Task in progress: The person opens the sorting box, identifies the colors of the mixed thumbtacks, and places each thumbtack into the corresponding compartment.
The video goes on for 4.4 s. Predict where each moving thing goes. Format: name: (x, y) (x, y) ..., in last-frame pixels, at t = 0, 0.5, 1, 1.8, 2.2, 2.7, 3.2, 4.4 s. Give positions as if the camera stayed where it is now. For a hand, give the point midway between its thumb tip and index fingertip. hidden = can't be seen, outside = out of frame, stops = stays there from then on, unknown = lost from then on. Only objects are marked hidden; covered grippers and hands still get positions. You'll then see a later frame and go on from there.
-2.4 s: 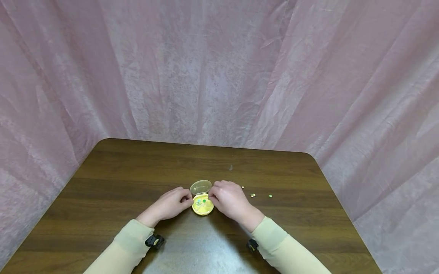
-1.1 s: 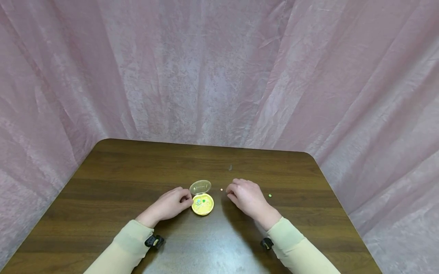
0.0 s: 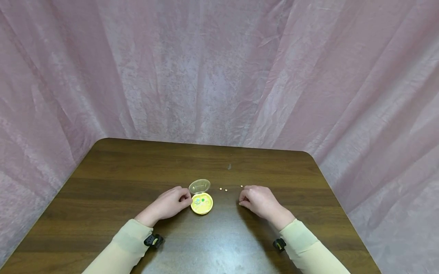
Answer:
green thumbtack: (240, 203) (239, 204) (237, 202) (229, 181) (230, 181) (231, 182) (217, 190) (206, 199)
right hand: (239, 203) (239, 203) (236, 200) (228, 183) (229, 184) (229, 185) (216, 190) (207, 197)

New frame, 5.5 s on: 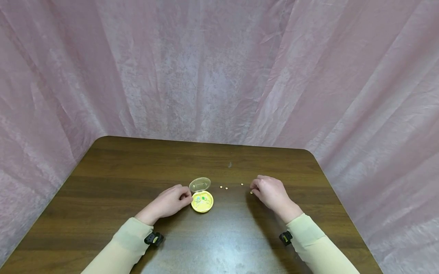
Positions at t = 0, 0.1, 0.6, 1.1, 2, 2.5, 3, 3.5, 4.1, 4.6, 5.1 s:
green thumbtack: (253, 192) (253, 192) (253, 192) (251, 192) (244, 177) (238, 186) (232, 188) (215, 193) (209, 197) stops
right hand: (250, 190) (251, 191) (251, 192) (251, 192) (246, 177) (242, 184) (234, 187) (215, 193) (210, 196) (209, 195) (223, 190)

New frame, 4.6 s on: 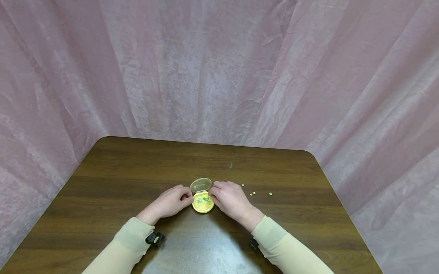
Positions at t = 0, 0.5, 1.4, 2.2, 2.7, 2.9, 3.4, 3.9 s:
right hand: (210, 195) (224, 190) (264, 186) (270, 193) (272, 194) (272, 193) (265, 189) unknown

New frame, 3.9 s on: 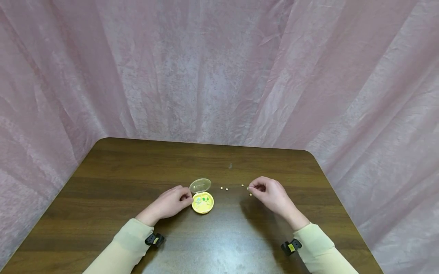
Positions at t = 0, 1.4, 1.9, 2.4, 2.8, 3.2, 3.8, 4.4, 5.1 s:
green thumbtack: hidden (236, 189) (221, 195) (214, 198) (209, 200) stops

